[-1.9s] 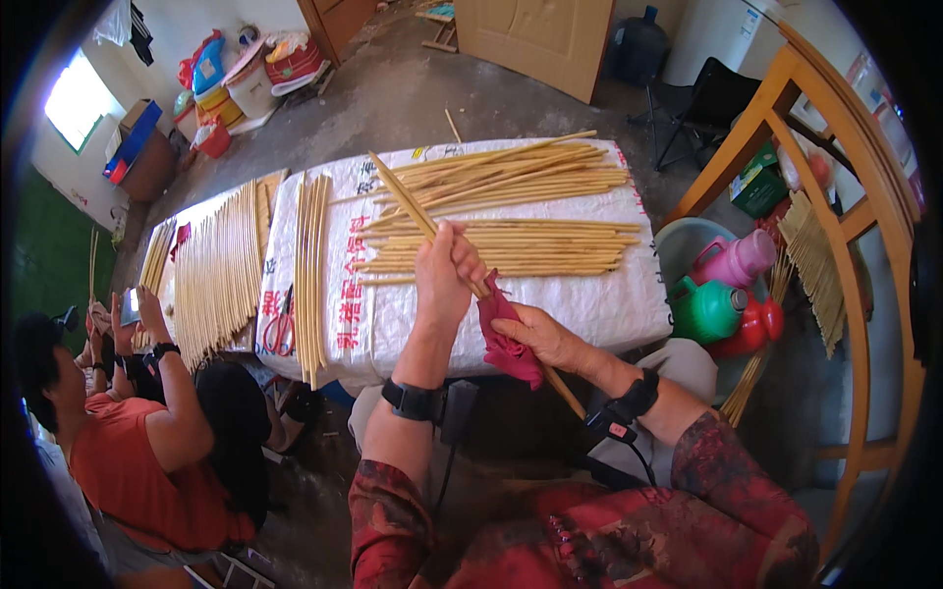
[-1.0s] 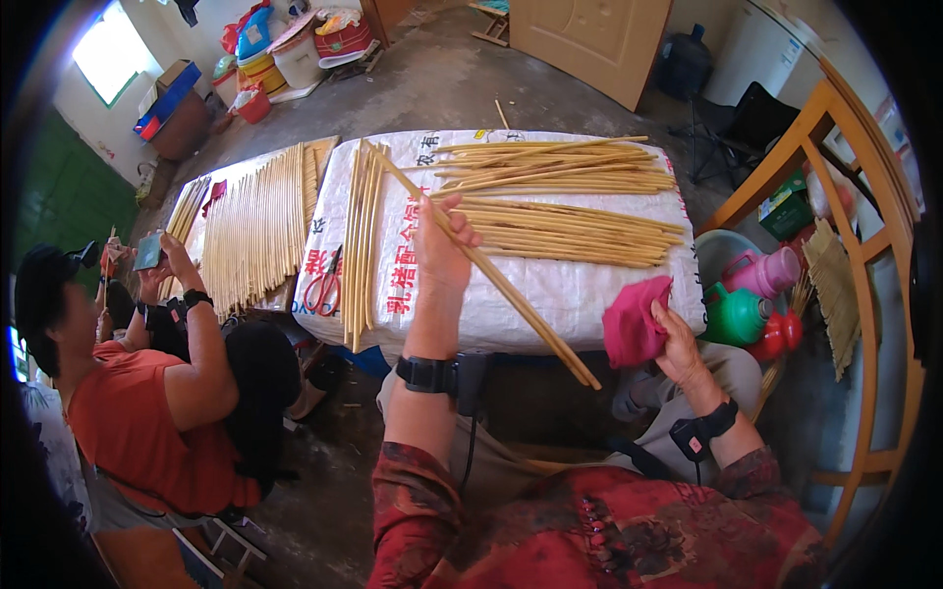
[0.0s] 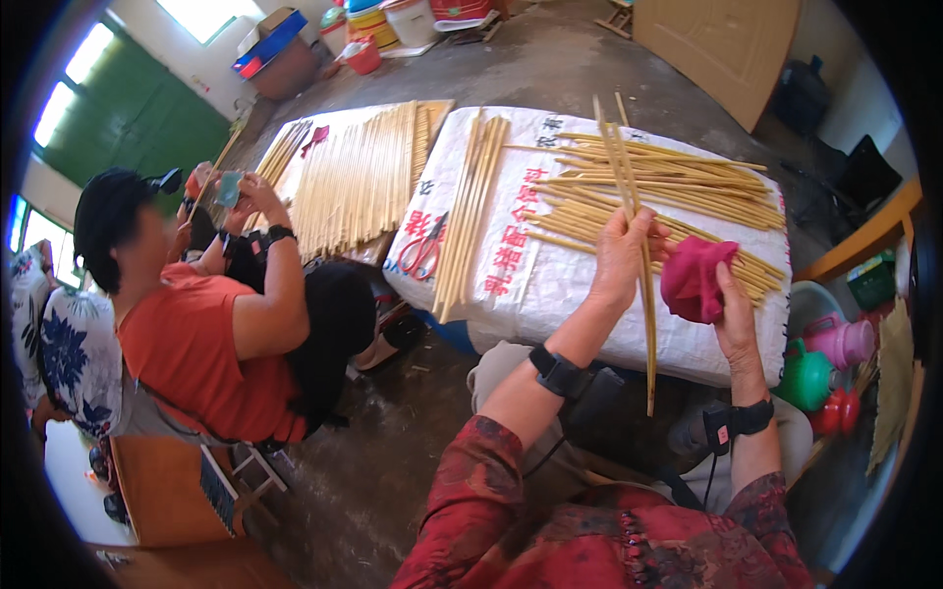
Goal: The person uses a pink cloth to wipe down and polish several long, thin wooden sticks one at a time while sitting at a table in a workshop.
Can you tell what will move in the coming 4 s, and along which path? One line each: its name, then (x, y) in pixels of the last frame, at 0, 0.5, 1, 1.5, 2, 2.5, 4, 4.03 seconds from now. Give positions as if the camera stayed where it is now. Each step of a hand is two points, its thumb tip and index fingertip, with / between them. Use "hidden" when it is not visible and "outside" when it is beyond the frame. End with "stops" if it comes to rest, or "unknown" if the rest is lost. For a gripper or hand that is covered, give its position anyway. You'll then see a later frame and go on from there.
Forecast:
pink cloth: (694, 280) (665, 310) (665, 353) (674, 439) (666, 432) (673, 394) (674, 432) (677, 439)
pair of long thin wooden sticks: (638, 247) (667, 268) (646, 278) (655, 278) (653, 273) (636, 277) (619, 269) (616, 269)
left hand: (647, 211)/(655, 218) (666, 223)/(674, 227) (618, 189)/(634, 202) (634, 196)/(650, 208) (637, 203)/(655, 219) (593, 185)/(611, 199) (578, 183)/(594, 195) (576, 182)/(592, 194)
right hand: (722, 268)/(702, 260) (663, 294)/(655, 287) (668, 338)/(655, 345) (688, 422)/(669, 427) (680, 414)/(662, 415) (692, 376)/(668, 375) (685, 421)/(672, 428) (693, 427)/(680, 433)

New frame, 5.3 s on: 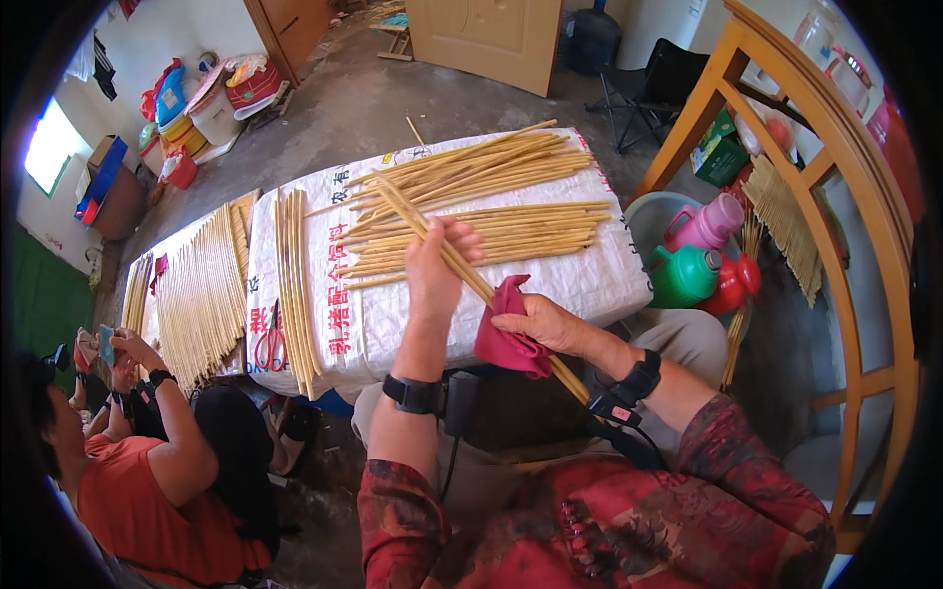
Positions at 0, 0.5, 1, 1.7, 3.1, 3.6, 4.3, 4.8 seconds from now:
pink cloth: (508, 331) (627, 395) (520, 297) (543, 243) (546, 239) (544, 268) (559, 257) (562, 251)
pair of long thin wooden sticks: (479, 287) (448, 290) (476, 287) (540, 250) (498, 192) (489, 215) (535, 239) (546, 239)
left hand: (435, 221)/(450, 223) (360, 219)/(374, 219) (437, 216)/(453, 218) (444, 226)/(468, 227) (519, 264)/(505, 253) (509, 250)/(512, 257) (532, 283)/(537, 292) (547, 284)/(546, 288)
right hand: (498, 322)/(494, 329) (614, 394)/(612, 397) (526, 273)/(507, 284) (537, 220)/(524, 236) (584, 209)/(555, 209) (557, 263)/(546, 249) (564, 238)/(548, 245) (569, 218)/(553, 236)

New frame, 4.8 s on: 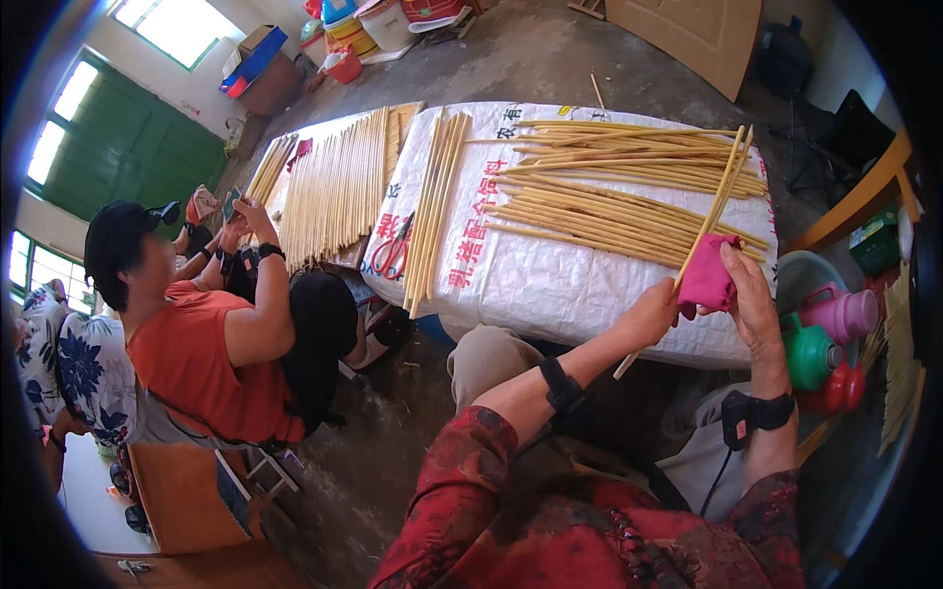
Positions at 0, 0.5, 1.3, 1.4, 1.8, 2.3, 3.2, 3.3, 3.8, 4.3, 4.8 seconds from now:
pink cloth: (707, 275) (688, 263) (719, 248) (728, 247) (751, 234) (764, 234) (802, 263) (826, 281) (772, 318) (768, 309) (766, 311)
pair of long thin wooden sticks: (695, 253) (697, 275) (752, 243) (755, 240) (766, 240) (747, 274) (651, 371) (573, 322) (416, 194) (433, 188) (439, 198)
left hand: (679, 299)/(677, 302) (684, 314)/(682, 325) (691, 316)/(690, 295) (690, 321)/(688, 332) (690, 330)/(686, 346) (638, 367)/(636, 383) (488, 451)/(485, 454) (447, 424)/(450, 434) (405, 258)/(401, 263) (428, 253)/(425, 253) (449, 244)/(441, 239)
right hand: (727, 245)/(704, 256) (723, 242)/(705, 240) (727, 247)/(718, 235) (742, 245)/(728, 234) (769, 227)/(750, 228) (785, 231)/(762, 228) (790, 244)/(781, 247) (843, 272)/(833, 268) (787, 307)/(780, 297) (783, 300)/(776, 291) (779, 302)/(772, 291)

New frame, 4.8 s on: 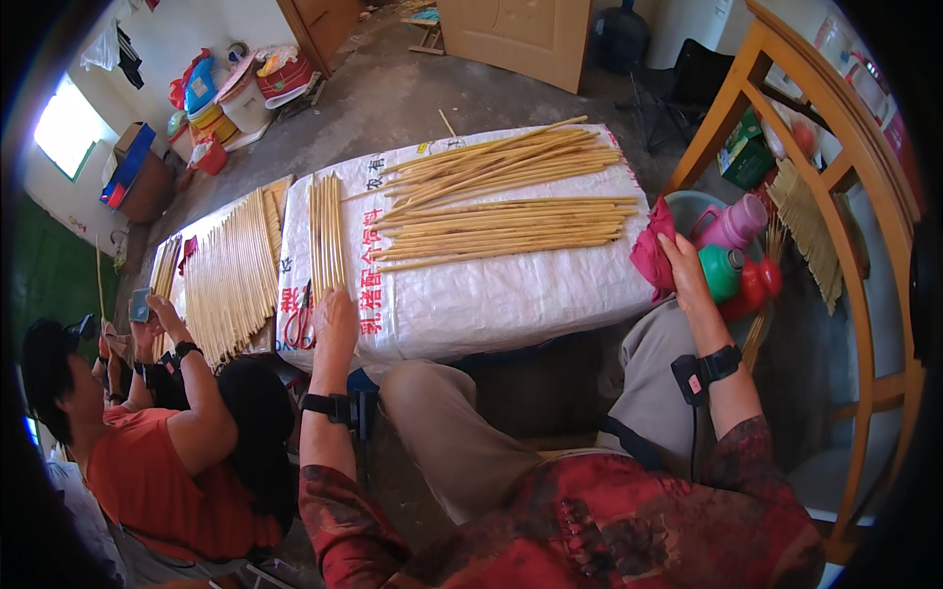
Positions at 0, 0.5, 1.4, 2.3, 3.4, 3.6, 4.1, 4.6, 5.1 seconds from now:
pink cloth: (653, 250) (652, 251) (656, 254) (555, 211) (542, 240) (553, 237) (561, 226) (545, 223) (557, 224)
pair of long thin wooden sticks: (494, 253) (490, 254) (505, 251) (541, 203) (483, 192) (497, 197) (551, 236) (542, 241) (567, 247)
left hand: (349, 301)/(341, 299) (476, 251)/(468, 242) (480, 261)/(478, 264) (543, 232)/(545, 243) (509, 214)/(507, 219) (518, 214)/(513, 220) (555, 247)/(552, 251) (558, 248)/(561, 260) (574, 264)/(569, 266)
right hand: (662, 237)/(651, 232) (662, 236)/(651, 233) (665, 237)/(655, 234) (576, 194)/(545, 198) (555, 222)/(539, 221) (566, 227)/(558, 217) (573, 207)/(561, 204) (576, 210)/(567, 211) (578, 209)/(558, 212)

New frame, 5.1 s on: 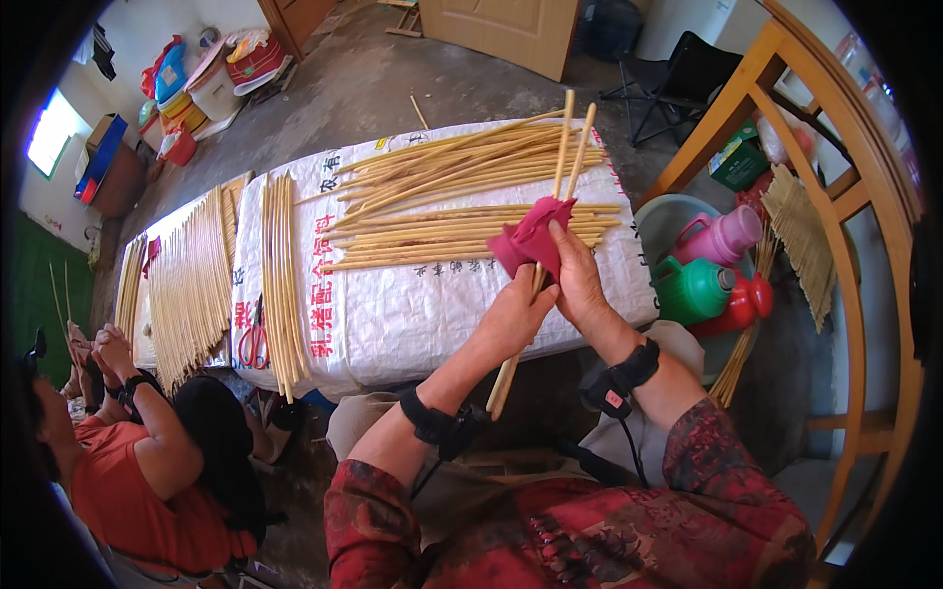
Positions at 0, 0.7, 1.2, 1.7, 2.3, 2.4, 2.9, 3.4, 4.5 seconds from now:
pink cloth: (530, 240) (651, 189) (681, 184) (543, 225) (570, 204) (573, 203) (613, 178) (581, 208) (602, 192)
pair of long thin wooden sticks: (544, 258) (590, 274) (467, 201) (570, 212) (587, 209) (591, 202) (601, 212) (604, 197) (561, 261)
left hand: (548, 286)/(543, 287) (544, 331)/(538, 343) (444, 273)/(449, 287) (537, 264)/(536, 244) (542, 295)/(547, 311) (546, 298)/(547, 314) (532, 306)/(530, 322) (551, 300)/(544, 316) (492, 415)/(495, 432)
right hand: (556, 225)/(533, 225) (676, 173)/(658, 172) (707, 177)/(690, 161) (569, 216)/(547, 211) (599, 191)/(576, 188) (597, 190)/(576, 188) (633, 167)/(613, 164) (604, 188)/(587, 189) (621, 176)/(602, 176)

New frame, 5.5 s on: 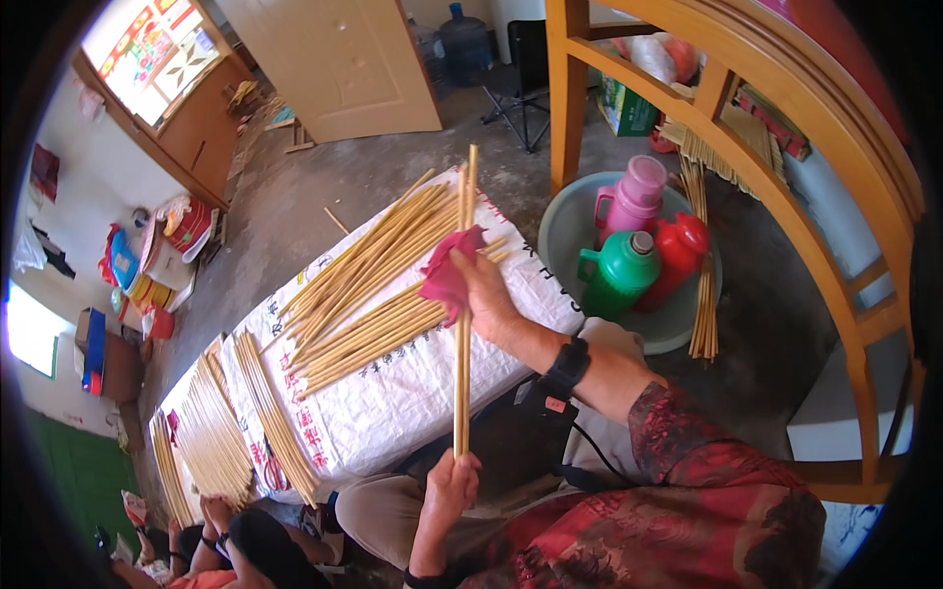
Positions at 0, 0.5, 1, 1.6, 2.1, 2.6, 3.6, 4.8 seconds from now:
pink cloth: (449, 272) (512, 220) (432, 331) (427, 335) (496, 225) (442, 271) (424, 324) (419, 336)
pair of long thin wooden sticks: (463, 317) (472, 377) (376, 287) (436, 304) (439, 393) (393, 265) (430, 282) (406, 301)
left hand: (461, 466)/(470, 477) (429, 540)/(438, 555) (399, 415)/(405, 419) (453, 430)/(462, 439) (426, 543)/(435, 547) (409, 423)/(420, 428) (447, 387)/(457, 405) (414, 380)/(409, 383)
right hand: (458, 249)/(446, 259) (524, 201)/(508, 203) (454, 305)/(431, 308) (433, 313)/(423, 322) (513, 203)/(495, 203) (476, 239)/(433, 242) (427, 304)/(414, 310) (440, 294)/(415, 299)

